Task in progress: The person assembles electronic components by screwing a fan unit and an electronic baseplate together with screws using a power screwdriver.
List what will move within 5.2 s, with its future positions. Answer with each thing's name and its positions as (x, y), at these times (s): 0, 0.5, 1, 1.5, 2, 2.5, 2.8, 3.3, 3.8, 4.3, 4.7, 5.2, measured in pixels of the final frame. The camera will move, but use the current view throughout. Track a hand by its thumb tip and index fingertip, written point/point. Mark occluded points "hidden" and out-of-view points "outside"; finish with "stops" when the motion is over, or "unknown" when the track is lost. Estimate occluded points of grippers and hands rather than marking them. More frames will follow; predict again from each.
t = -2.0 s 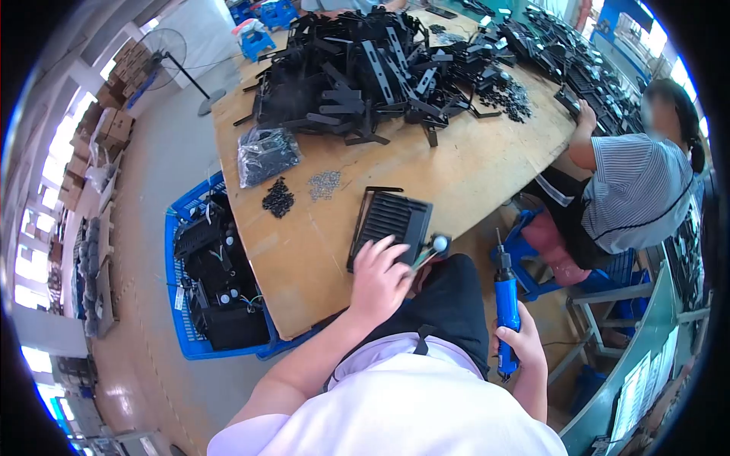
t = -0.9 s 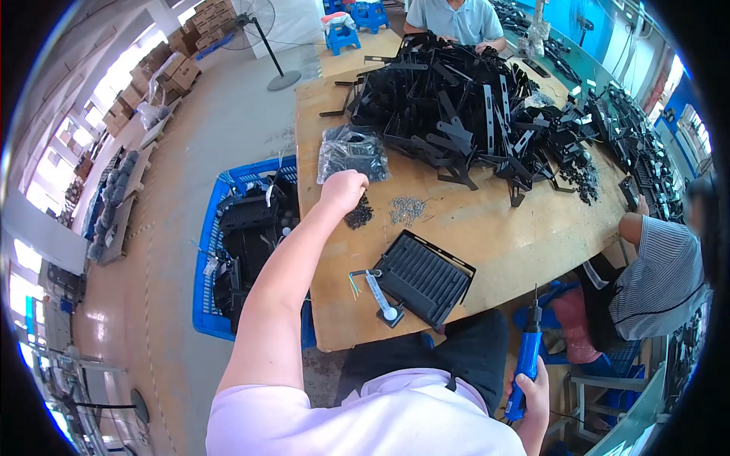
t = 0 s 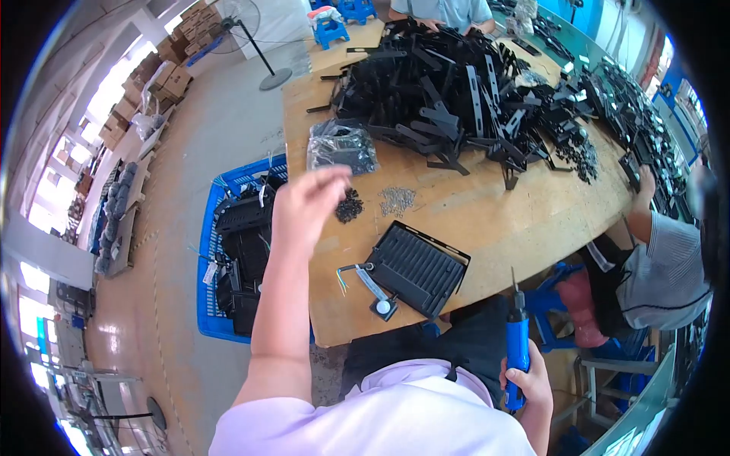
blue electric screwdriver: (517, 345) (483, 351) (484, 355) (490, 349) (499, 350) (501, 349) (500, 351) (501, 352) (482, 369) (474, 365) stops
small black screw: hidden (446, 269) (454, 280) (464, 267) (479, 269) (483, 270) (481, 272) (484, 283) (450, 311) (437, 310) stops
left hand: (341, 187)/(345, 172) (436, 262)/(443, 260) (450, 272)/(454, 271) (455, 246)/(464, 240) (398, 191)/(397, 188) (397, 191)/(392, 187) (405, 190)/(402, 192) (445, 302)/(443, 300) (429, 306)/(426, 305) stops
right hand: (505, 374)/(511, 343) (476, 389)/(479, 343) (480, 390)/(479, 351) (483, 383)/(484, 344) (492, 384)/(490, 351) (494, 381)/(495, 350) (494, 380)/(493, 349) (492, 382)/(493, 354) (478, 401)/(479, 365) (470, 395)/(471, 361) (469, 392)/(470, 360) (467, 389)/(472, 359)

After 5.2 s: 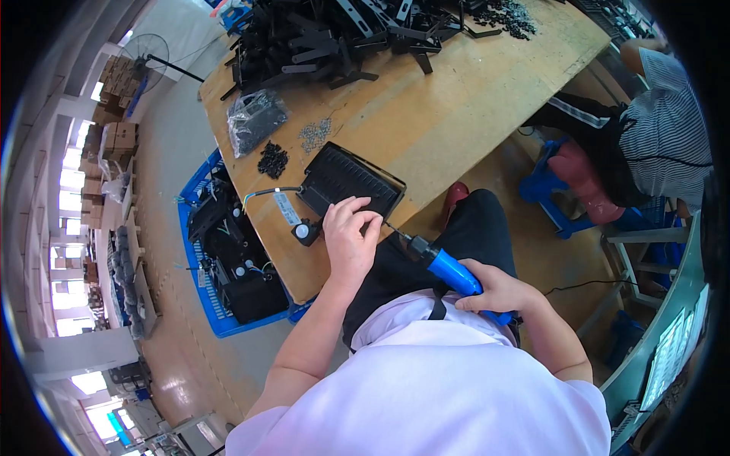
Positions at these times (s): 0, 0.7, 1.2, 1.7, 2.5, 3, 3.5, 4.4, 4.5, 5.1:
blue electric screwdriver: (453, 274) (455, 274) (461, 273) (466, 272) (478, 278) (475, 278) (472, 274) (477, 268) (476, 267) (473, 264)
left hand: (376, 220)/(373, 220) (376, 221)/(372, 220) (370, 235)/(371, 228) (384, 227)/(381, 219) (346, 209)/(345, 208) (365, 208)/(364, 208) (366, 209)/(366, 207) (210, 176)/(212, 175) (223, 169)/(225, 166) (271, 141)/(267, 143)
right hand: (454, 305)/(452, 268) (462, 302)/(453, 285) (467, 301)/(456, 280) (470, 300)/(459, 280) (486, 310)/(470, 288) (482, 311)/(467, 284) (478, 304)/(464, 281) (484, 297)/(476, 270) (483, 296)/(475, 269) (475, 291)/(473, 264)

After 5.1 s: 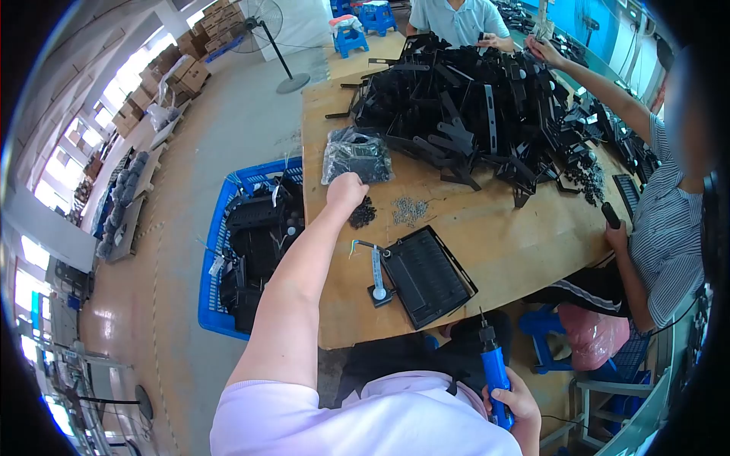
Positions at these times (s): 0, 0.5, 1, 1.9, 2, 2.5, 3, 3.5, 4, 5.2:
blue electric screwdriver: (495, 372) (495, 371) (487, 369) (480, 381) (481, 383) (487, 379) (482, 374) stops
small black screw: hidden hidden (411, 306) (448, 317) (448, 319) (459, 317) stops
left hand: (363, 189)/(358, 188) (346, 166)/(346, 170) (399, 301)/(411, 301) (442, 310)/(449, 313) (444, 313)/(448, 315) (439, 306)/(439, 302) (447, 317)/(449, 312) stops
right hand: (493, 392)/(491, 372) (494, 395)/(491, 375) (487, 397)/(481, 370) (478, 413)/(472, 380) (479, 414)/(471, 384) (482, 406)/(480, 377) (480, 400)/(474, 372) stops

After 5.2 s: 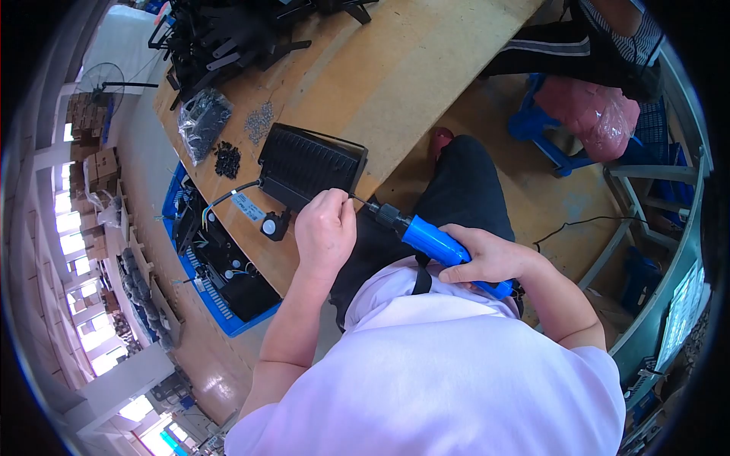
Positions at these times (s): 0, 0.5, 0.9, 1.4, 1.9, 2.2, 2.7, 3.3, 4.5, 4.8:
left hand: (347, 203)/(345, 204) (335, 207)/(336, 196) (270, 193)/(259, 165) (264, 176)/(258, 150) (241, 120)/(238, 108) (251, 110)/(249, 96) (260, 88)/(259, 88) (256, 87)/(257, 85) (336, 196)/(338, 191) (337, 195)/(338, 191)

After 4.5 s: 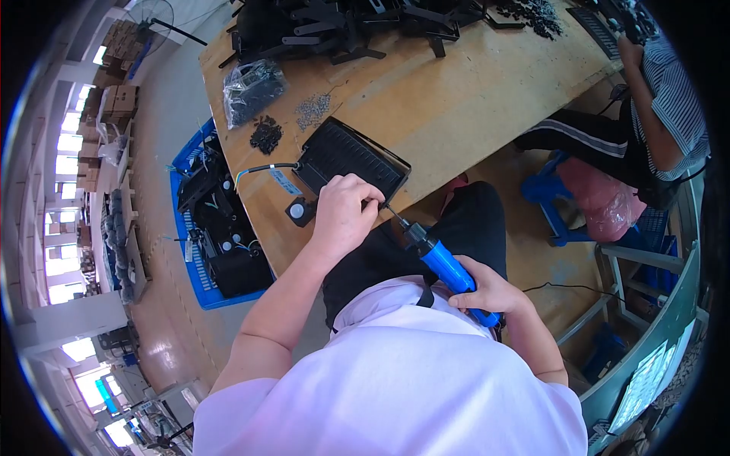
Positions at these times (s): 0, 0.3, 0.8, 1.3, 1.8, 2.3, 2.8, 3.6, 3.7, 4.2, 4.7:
left hand: (375, 203)/(378, 199) (376, 202)/(377, 198) (369, 169)/(385, 150) (373, 169)/(386, 155) (373, 168)/(385, 157) (373, 167)/(386, 156) (373, 166)/(385, 156) (374, 167)/(384, 154) (374, 168)/(385, 154) (370, 168)/(382, 148) (369, 167)/(382, 143)
right hand: (447, 305)/(444, 263) (448, 305)/(444, 266) (449, 303)/(442, 264) (449, 303)/(442, 263) (447, 304)/(441, 264) (446, 305)/(439, 265) (443, 305)/(439, 268) (436, 303)/(434, 271) (436, 299)/(435, 268) (439, 290)/(430, 272) (435, 299)/(435, 266)

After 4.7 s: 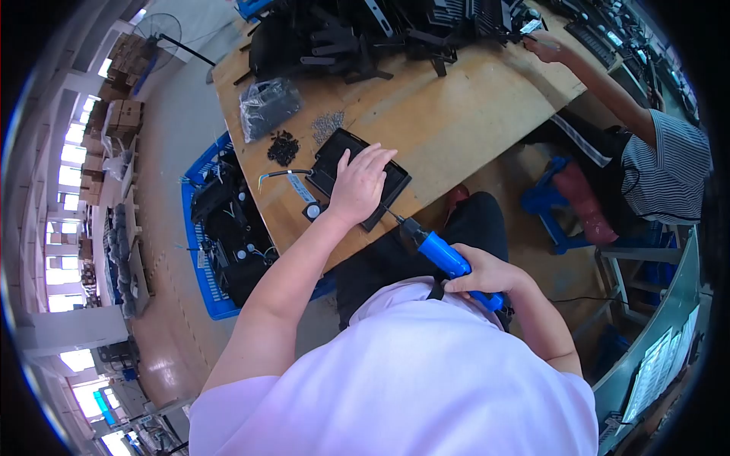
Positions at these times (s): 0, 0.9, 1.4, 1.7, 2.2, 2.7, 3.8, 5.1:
blue electric screwdriver: (445, 256) (478, 259) (492, 236) (477, 226) (471, 229) (476, 215) (483, 208) (496, 220)
black ribbed floodlight with sensor: (358, 178) (365, 178) (263, 173) (197, 236) (219, 257) hidden hidden hidden
black ribbed floodlight with sensor: hidden outside outside outside outside outside outside (389, 166)
left hand: (381, 175)/(392, 154) (372, 183)/(379, 158) (220, 179)/(221, 179) (176, 254)/(182, 249) (201, 257)/(184, 261) (222, 155)/(219, 147) outside (438, 196)/(427, 152)
right hand: (444, 289)/(442, 263) (476, 294)/(480, 258) (484, 258)/(489, 237) (475, 253)/(478, 228) (462, 260)/(468, 231) (467, 229)/(470, 217) (479, 229)/(472, 211) (486, 232)/(492, 213)

